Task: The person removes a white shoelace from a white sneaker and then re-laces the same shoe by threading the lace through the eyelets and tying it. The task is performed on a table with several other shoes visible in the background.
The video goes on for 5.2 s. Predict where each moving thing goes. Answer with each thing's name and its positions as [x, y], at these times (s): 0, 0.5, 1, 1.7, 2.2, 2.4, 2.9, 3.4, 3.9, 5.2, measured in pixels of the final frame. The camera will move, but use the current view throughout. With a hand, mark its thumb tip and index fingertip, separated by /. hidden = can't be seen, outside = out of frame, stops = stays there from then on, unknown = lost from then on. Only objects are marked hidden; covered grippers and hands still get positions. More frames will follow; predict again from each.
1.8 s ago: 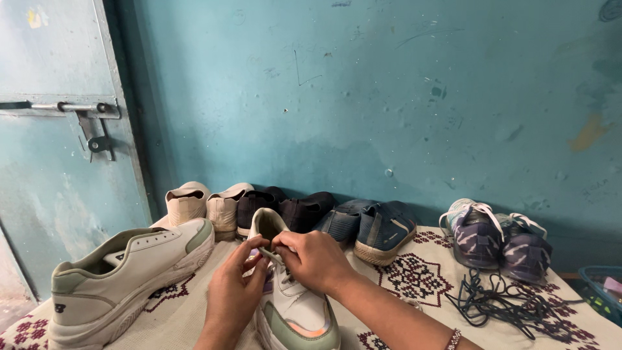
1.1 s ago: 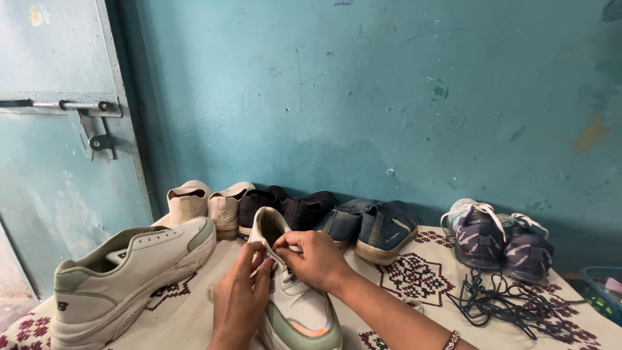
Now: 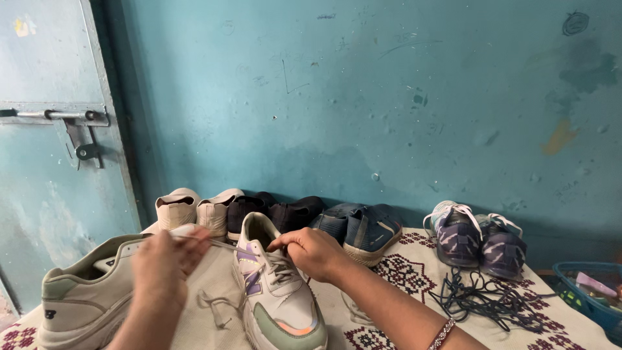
white sneaker with purple logo and green toe: [277, 287] [281, 288] [277, 287] [277, 288] [278, 291] [276, 291] [279, 300] [284, 286] stops
white shoelace: [276, 265] [275, 266] [268, 263] [264, 260] [267, 264] [271, 262] [277, 251] [277, 248] [285, 262] [276, 264]
left hand: [164, 234]/[175, 235] [258, 263]/[247, 249] [244, 261]/[244, 266] [199, 273]/[194, 276] [246, 269]/[237, 270] [253, 284]/[245, 280] [270, 224]/[257, 243] [255, 196]/[250, 218] [273, 205]/[290, 230] [258, 198]/[253, 200]
right hand: [292, 246]/[273, 250] [288, 255]/[276, 247] [284, 265]/[305, 220] [285, 267]/[303, 225] [286, 268]/[302, 230] [286, 268]/[301, 232] [271, 264]/[277, 231] [311, 187]/[301, 204] [293, 216]/[292, 216] [291, 247]/[277, 240]

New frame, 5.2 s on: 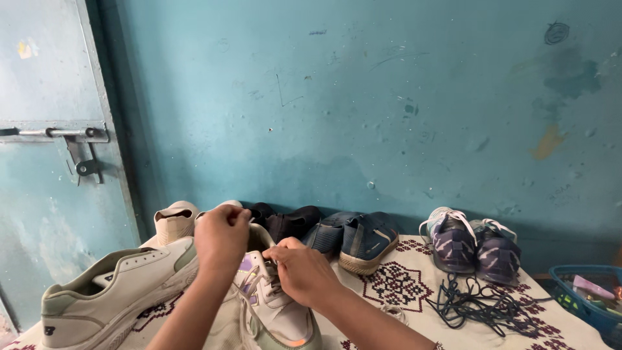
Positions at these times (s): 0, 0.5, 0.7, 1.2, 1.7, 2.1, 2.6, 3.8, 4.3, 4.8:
white shoelace: [266, 277] [272, 275] [273, 276] [273, 275] [272, 278] [273, 279] [280, 280] stops
left hand: [246, 211]/[241, 213] [269, 241]/[264, 243] [270, 247]/[267, 248] [268, 247]/[262, 235] [268, 246]/[263, 240] [271, 259]/[267, 258] [268, 263]/[272, 262] [271, 259]/[270, 263] [271, 256]/[270, 252] [278, 253]/[273, 236]
right hand: [279, 259]/[266, 253] [275, 253]/[276, 248] [280, 250]/[283, 244] [278, 256]/[276, 251] [271, 260]/[272, 254] [278, 258]/[277, 255] [284, 256]/[289, 244] [283, 255]/[277, 253] stops

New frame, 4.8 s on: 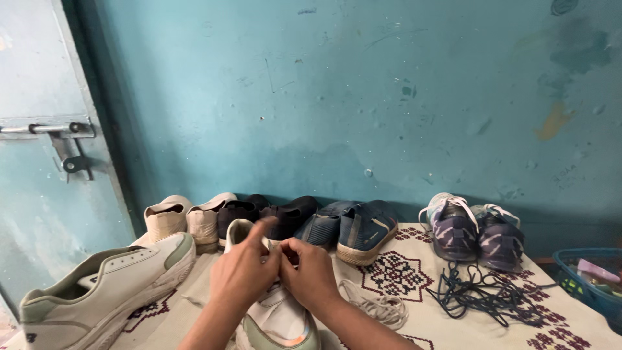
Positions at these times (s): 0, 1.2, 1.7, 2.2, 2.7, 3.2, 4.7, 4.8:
white shoelace: [275, 276] [276, 262] [278, 262] [273, 265] [266, 269] [258, 272] [264, 270] [263, 271]
left hand: [274, 249]/[268, 231] [249, 220]/[268, 241] [238, 242]/[251, 249] [244, 250]/[253, 251] [242, 258]/[251, 250] [242, 260]/[248, 247] stops
right hand: [279, 255]/[277, 251] [383, 214]/[383, 217] [362, 193]/[355, 194] [349, 213]/[348, 212] [260, 233]/[256, 231] [257, 254]/[252, 248] [249, 250]/[246, 250] [249, 250]/[247, 250]

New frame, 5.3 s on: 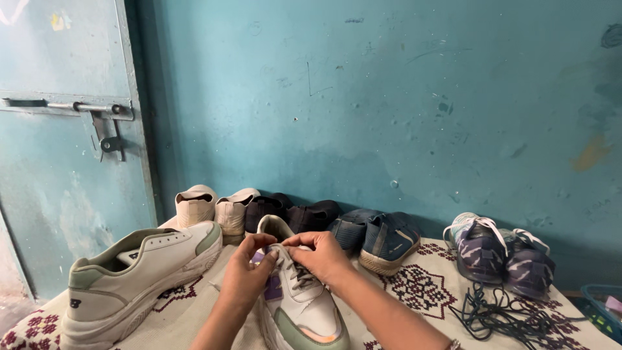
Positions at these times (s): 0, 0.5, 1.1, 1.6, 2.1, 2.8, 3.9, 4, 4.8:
white sneaker with purple logo and green toe: [301, 294] [300, 294] [299, 292] [300, 292] [300, 295] [299, 296] [302, 312] stops
white shoelace: [296, 269] [294, 269] [293, 267] [289, 262] [293, 267] [292, 266] [290, 271] [287, 271] [291, 255]
left hand: [274, 253]/[274, 242] [277, 256]/[271, 249] [240, 245]/[242, 243] [172, 243]/[171, 239] [266, 263]/[262, 259] [238, 271]/[231, 256] [282, 227]/[287, 224] [286, 223]/[291, 220] [233, 159]/[238, 163]
right hand: [286, 250]/[282, 249] [284, 243]/[277, 247] [313, 244]/[292, 245] [309, 259]/[285, 245] [306, 259]/[290, 240] [305, 263]/[298, 241] [283, 247]/[277, 224] [279, 238]/[273, 228] [297, 222]/[287, 221]

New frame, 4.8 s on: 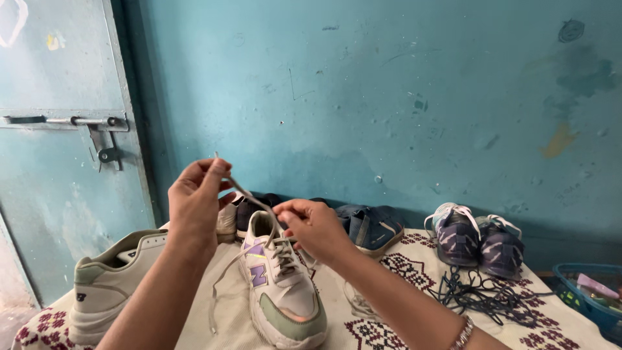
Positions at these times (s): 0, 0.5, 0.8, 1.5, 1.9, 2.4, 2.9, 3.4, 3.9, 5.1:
white shoelace: [280, 244] [284, 257] [290, 256] [295, 262] [293, 261] [293, 257] [289, 259] [286, 259] stops
left hand: [222, 160]/[227, 164] [278, 215]/[275, 218] [281, 228]/[283, 225] [281, 244]/[281, 246] [283, 239]/[280, 243] [283, 240]/[285, 235] [279, 229]/[277, 231] [266, 217]/[273, 227] [263, 209]/[277, 229] [266, 225]/[268, 241]
right hand: [285, 215]/[276, 215] [291, 236]/[284, 232] [292, 226]/[292, 229] [296, 234]/[296, 234] [292, 232]/[289, 234] [293, 235]/[292, 230] [302, 236]/[303, 232] [326, 241]/[321, 230] [324, 235]/[323, 235] [284, 224]/[283, 227]

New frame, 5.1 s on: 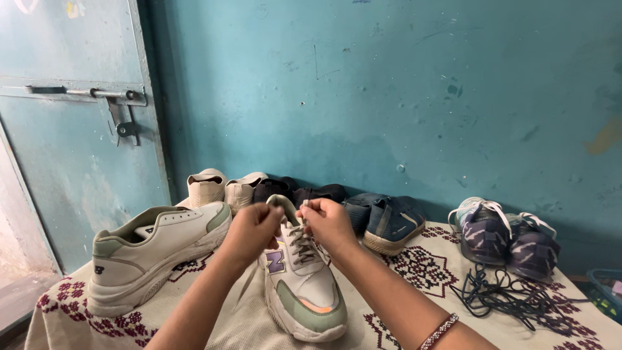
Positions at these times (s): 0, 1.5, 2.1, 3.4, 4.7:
white sneaker with purple logo and green toe: [301, 272] [301, 270] [303, 270] [301, 260] [409, 202]
white shoelace: [298, 242] [301, 237] [303, 242] [300, 240] [409, 183]
blue slip-on shoe with tan sole: [394, 225] hidden hidden [398, 209] [344, 184]
left hand: [283, 208]/[284, 224] [287, 203]/[288, 203] [245, 203]/[248, 193] [266, 250]/[275, 223] [403, 198]/[387, 194]
right hand: [301, 208]/[299, 210] [309, 216]/[304, 209] [332, 241]/[325, 235] [366, 239]/[391, 210] [416, 234]/[431, 204]

